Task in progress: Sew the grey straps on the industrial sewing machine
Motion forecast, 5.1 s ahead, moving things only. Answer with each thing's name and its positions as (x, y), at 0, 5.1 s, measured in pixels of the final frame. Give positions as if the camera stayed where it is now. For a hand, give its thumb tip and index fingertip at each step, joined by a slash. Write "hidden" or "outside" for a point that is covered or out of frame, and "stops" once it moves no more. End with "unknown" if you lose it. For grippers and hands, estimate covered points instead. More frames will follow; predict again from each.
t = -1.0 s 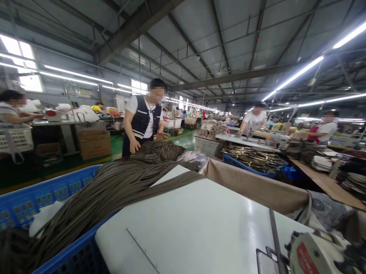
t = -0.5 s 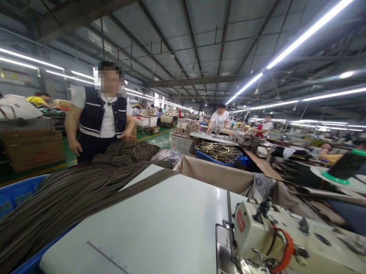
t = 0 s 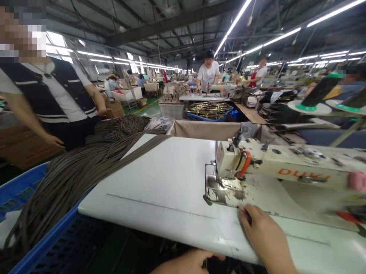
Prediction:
grey fabric strap: (217, 150) (196, 159)
left hand: (223, 270)/(225, 255) (199, 162)/(195, 165)
right hand: (242, 208)/(244, 215) outside

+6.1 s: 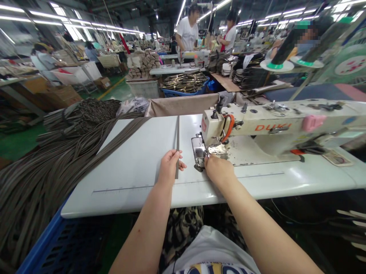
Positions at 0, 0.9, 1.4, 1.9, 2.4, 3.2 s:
grey fabric strap: (178, 145) (183, 148) (184, 142) (185, 146) (186, 149) (183, 146)
small thread snips: (206, 154) (201, 168) (199, 165) (198, 163) (194, 162) (197, 161)
left hand: (182, 151)/(181, 152) (190, 165)/(187, 160) (197, 161)/(191, 158) (195, 169)/(193, 162) (196, 167)/(192, 163) (189, 165)/(191, 161)
right hand: (208, 158)/(212, 161) (207, 168)/(206, 172) unknown

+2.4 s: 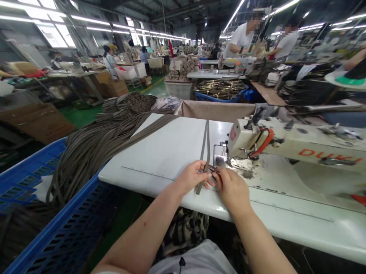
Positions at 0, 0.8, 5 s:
left hand: (215, 174)/(210, 170) (207, 170)/(210, 167) unknown

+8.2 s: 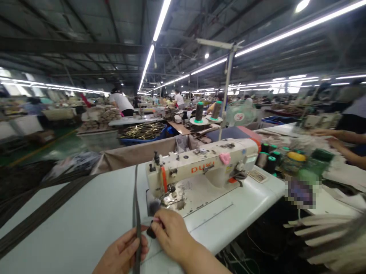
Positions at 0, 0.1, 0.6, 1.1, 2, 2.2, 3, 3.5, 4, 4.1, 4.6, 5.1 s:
grey fabric strap: (137, 213) (135, 217) (132, 213) (133, 213) (134, 212) (134, 212) hidden hidden (142, 219) (143, 224) (140, 214) (133, 215)
small thread snips: (151, 220) (150, 222) (150, 223) (148, 226) (150, 225) (149, 226) (151, 232) (144, 241) (146, 238) (146, 239) (155, 231) (145, 228)
right hand: (154, 223)/(155, 224) (153, 222)/(155, 225) (150, 224)/(152, 225) (149, 226)/(151, 225) (150, 227)/(153, 226) (150, 228)/(152, 227) (147, 240)/(156, 233) (143, 243)/(137, 228) (146, 236)/(146, 233) (146, 238)/(146, 231) (157, 230)/(150, 229) (146, 230)/(151, 234)

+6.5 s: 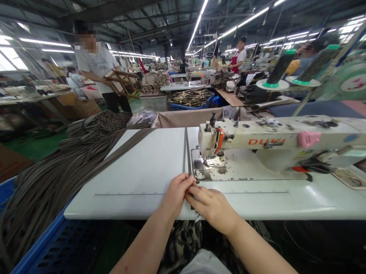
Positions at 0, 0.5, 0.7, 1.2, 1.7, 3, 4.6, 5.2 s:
grey fabric strap: (189, 164) (198, 158) (199, 155) (199, 155) (199, 153) (203, 159) (203, 160) (200, 149)
left hand: (195, 176)/(195, 182) (210, 214)/(211, 184) (183, 180)/(180, 164) (205, 182)/(200, 162) (204, 177)/(200, 160) (202, 175)/(204, 164) (196, 174)/(207, 167) (198, 158)/(202, 153)
right hand: (194, 203)/(184, 196) (223, 186)/(206, 177) (223, 187)/(205, 178) (218, 186)/(205, 179) (215, 184)/(206, 178) (215, 185)/(205, 177) (217, 182)/(208, 178) (219, 183)/(209, 177)

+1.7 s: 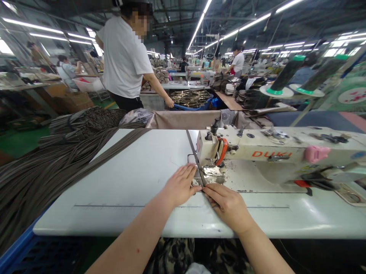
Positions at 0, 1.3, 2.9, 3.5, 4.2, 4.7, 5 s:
grey fabric strap: (196, 160) (200, 166) (199, 167) (197, 155) (191, 155) (186, 155) (182, 155)
left hand: (201, 187)/(197, 167) (198, 184)/(201, 172) (192, 183)/(203, 175) (194, 164)/(199, 159) unknown
right hand: (212, 196)/(202, 189) (211, 196)/(202, 187) (214, 194)/(205, 188) (216, 194)/(206, 187) (223, 197)/(211, 187) (222, 194)/(212, 187) (222, 193)/(211, 186)

